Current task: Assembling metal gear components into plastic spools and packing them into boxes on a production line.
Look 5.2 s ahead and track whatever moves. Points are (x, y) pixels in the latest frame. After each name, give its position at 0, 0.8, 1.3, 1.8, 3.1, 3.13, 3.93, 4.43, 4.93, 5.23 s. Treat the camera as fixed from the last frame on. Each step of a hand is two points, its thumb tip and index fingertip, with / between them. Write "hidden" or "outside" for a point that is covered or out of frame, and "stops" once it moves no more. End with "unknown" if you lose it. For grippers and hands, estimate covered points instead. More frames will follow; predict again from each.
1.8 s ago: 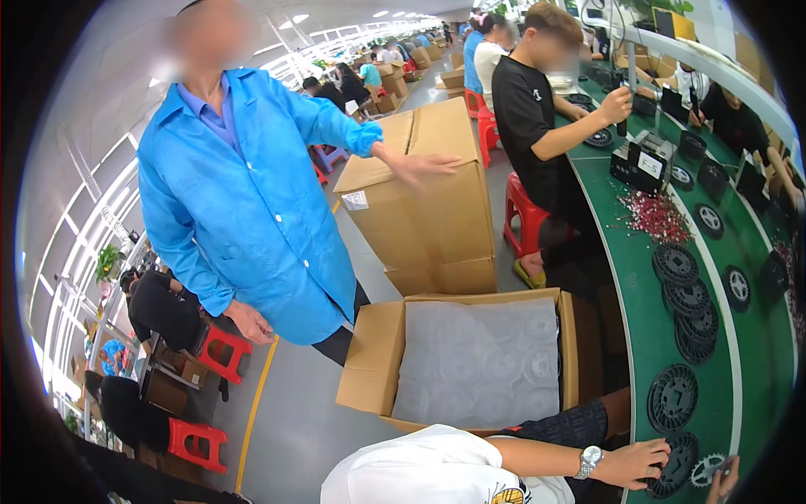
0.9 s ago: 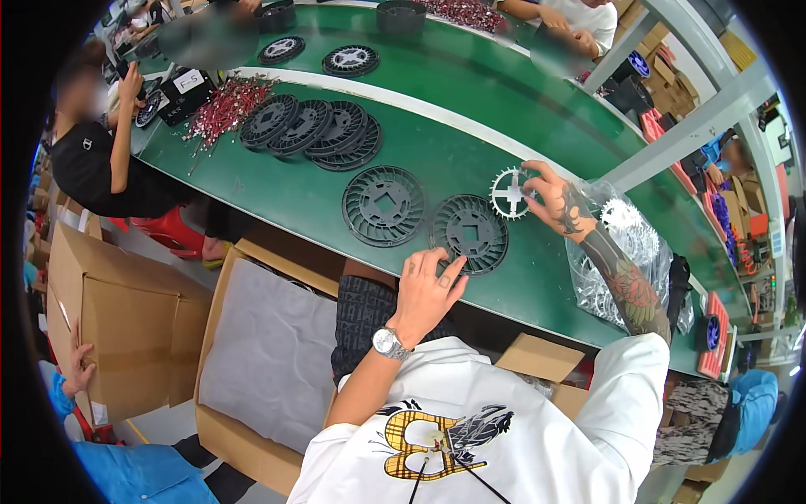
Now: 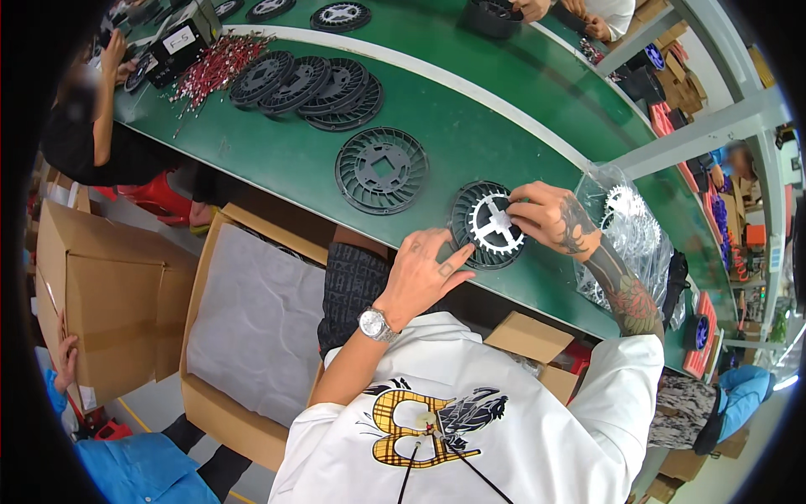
black plastic spool disc: (487, 224) (486, 218) (485, 219) (486, 222) (489, 220) (490, 221) (471, 169) (486, 66) stops
silver metal gear: (497, 222) (493, 219) (491, 216) hidden (491, 217) (492, 217) (475, 166) (488, 63) stops
black plastic spool disc: (382, 170) (382, 170) (382, 170) (382, 170) (382, 170) (382, 170) (382, 170) (384, 165) (435, 176) (438, 176)
left hand: (468, 274)/(470, 247) (468, 273)/(463, 242) (467, 273)/(459, 242) (467, 273)/(460, 244) (467, 271)/(457, 243) (466, 271)/(456, 243) (429, 238)/(427, 217) (409, 220)/(406, 196) (422, 224)/(410, 203) (422, 222)/(412, 202)

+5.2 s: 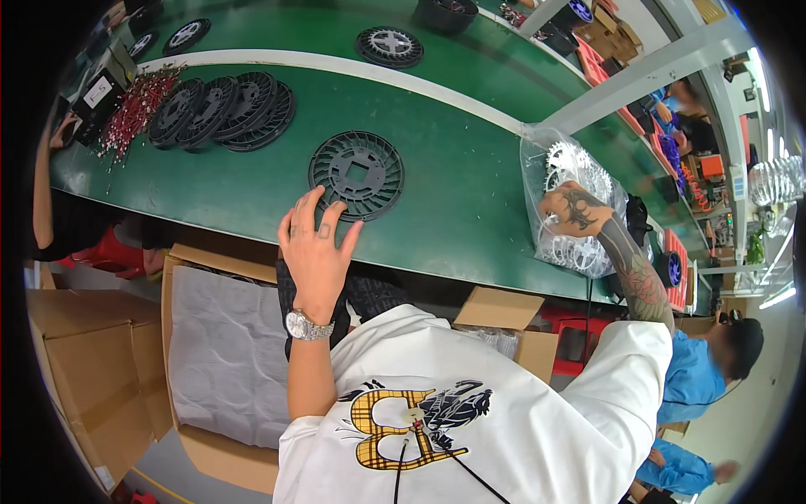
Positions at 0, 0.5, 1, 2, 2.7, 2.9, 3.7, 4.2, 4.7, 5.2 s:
black plastic spool disc: (356, 175) (353, 177) (357, 180) (388, 207) (384, 209) (384, 209) (382, 209) (382, 209) (379, 208) (412, 62)
silver metal gear: hidden (538, 158) (441, 217) (396, 200) (386, 207) (384, 208) (385, 205) (382, 206) (378, 206) (413, 57)
left hand: (356, 223)/(340, 206) (353, 225)/(338, 208) (353, 227)/(341, 209) (383, 248)/(357, 225) (385, 249)/(357, 226) (384, 250)/(358, 226) (386, 251)/(358, 228) (386, 251)/(358, 228) (383, 252)/(357, 229) (270, 157)/(244, 123)
right hand: (547, 226)/(546, 214) (522, 161)/(524, 151) (465, 220)/(462, 203) (425, 194)/(417, 184) (419, 200)/(411, 191) (415, 202)/(409, 193) (421, 198)/(412, 188) (416, 201)/(408, 191) (410, 221)/(394, 188) (402, 78)/(416, 51)

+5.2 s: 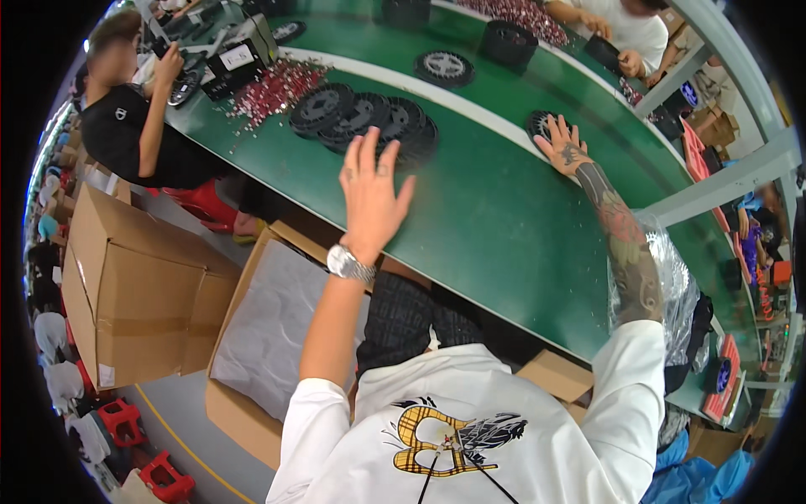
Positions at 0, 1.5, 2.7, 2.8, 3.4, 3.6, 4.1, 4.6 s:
black plastic spool disc: (545, 129) (477, 82) stops
silver metal gear: (548, 126) (477, 80) stops
black plastic spool disc: (321, 110) (339, 133) (499, 238) (500, 238) (499, 239) (506, 245) (509, 261) (508, 260)
silver metal gear: hidden (681, 308) (581, 289) (575, 286) (595, 262) (589, 270) (563, 278) (522, 263)
left hand: (411, 181)/(397, 144) (339, 167)/(338, 146) (474, 272)/(479, 260) (475, 272)/(481, 261) (481, 278)/(492, 254) (478, 279)/(489, 252) (486, 299)/(492, 271) (483, 295)/(481, 272)
right hand: (533, 141)/(548, 117) (629, 285)/(629, 279) (568, 274)/(559, 260) (567, 276)/(559, 262) (593, 246)/(594, 235) (583, 250)/(585, 240) (556, 261)/(556, 251) (526, 262)/(527, 252)

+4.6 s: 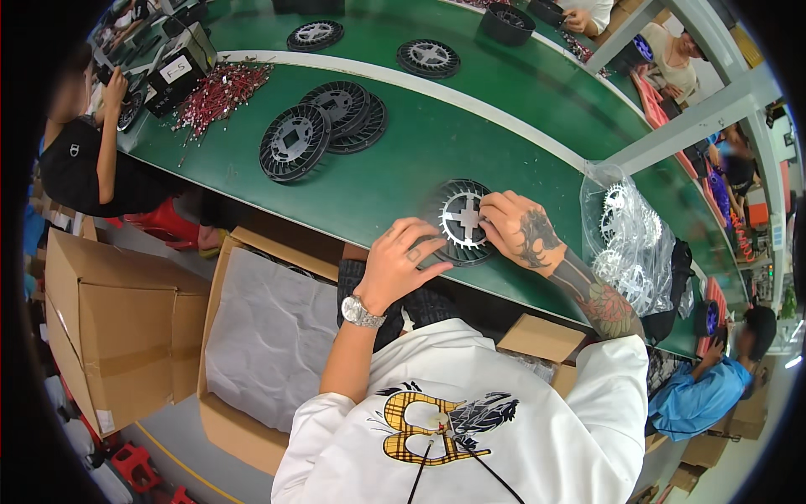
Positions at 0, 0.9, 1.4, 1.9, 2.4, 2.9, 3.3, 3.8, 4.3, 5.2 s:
black plastic spool disc: (460, 222) (454, 212) (450, 203) (506, 100) (529, 89) stops
silver metal gear: (467, 218) (458, 206) (452, 198) (509, 97) (530, 87) stops
black plastic spool disc: (295, 142) (295, 142) (295, 142) (295, 142) (333, 146) (435, 193) (464, 203) (464, 208) (462, 206) (474, 220)
silver metal gear: hidden hidden hidden hidden hidden (616, 214) (574, 198) (551, 182) (547, 185) (481, 216)
left hand: (447, 265)/(442, 242) (447, 266)/(443, 247) (448, 266)/(443, 247) (347, 183)/(324, 157) (353, 192)/(353, 179) (432, 237)/(444, 209) (434, 244)/(435, 218) (435, 244)/(433, 228) (433, 249)/(447, 235) (443, 255)/(437, 223)
right hand: (487, 226)/(486, 215) (483, 227)/(478, 215) (468, 250)/(460, 201) (507, 111)/(513, 88) (557, 148)/(558, 147) (615, 204)/(616, 197) (575, 188)/(575, 174) (543, 203)/(549, 182) (552, 199)/(560, 194) (493, 228)/(493, 217)

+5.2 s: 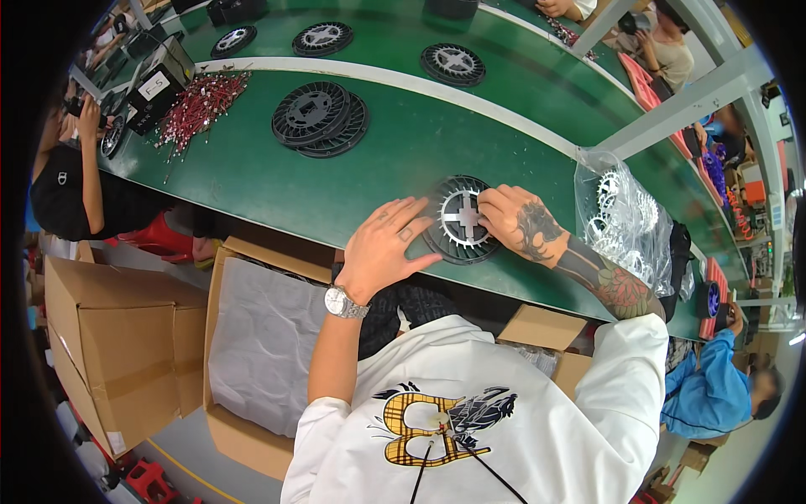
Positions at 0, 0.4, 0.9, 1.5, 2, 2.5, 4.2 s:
black plastic spool disc: (462, 219) (460, 222) (451, 218) (492, 77) (413, 54) stops
silver metal gear: (467, 217) (462, 219) (451, 216) (494, 75) (413, 51) stops
black plastic spool disc: (310, 113) (310, 113) (310, 113) (310, 113) (360, 156) (389, 174) (469, 212)
left hand: (435, 254)/(427, 222) (436, 255)/(427, 223) (428, 253)/(421, 218) (350, 174)/(321, 142) (374, 200)/(378, 188) (407, 220)/(408, 201) (449, 261)/(453, 246)
right hand: (485, 223)/(484, 212) (484, 223)/(482, 212) (481, 236)/(474, 206) (483, 100)/(489, 73) (596, 226)/(595, 215) (601, 228)/(598, 222) (511, 218)/(510, 207)

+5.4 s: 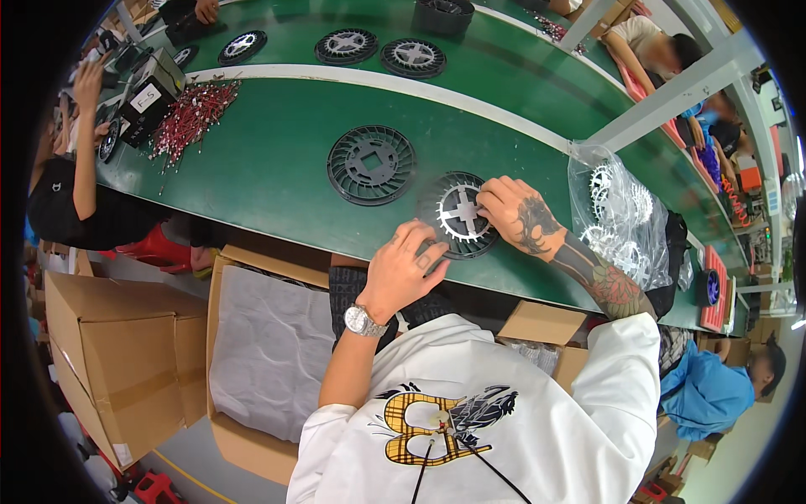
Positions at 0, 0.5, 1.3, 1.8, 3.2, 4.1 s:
black plastic spool disc: (458, 214) (458, 214) (491, 82) (338, 47) stops
silver metal gear: (465, 212) (459, 211) (493, 80) (338, 45) stops
black plastic spool disc: (371, 164) (371, 164) (371, 164) hidden (432, 185) (450, 190)
silver metal gear: hidden hidden hidden hidden (468, 165) (456, 187)
right hand: (485, 213)/(483, 203) (483, 211)/(483, 203) (492, 79)/(500, 79) (591, 215)/(585, 206) (492, 171)/(493, 159) (473, 196)/(477, 183)

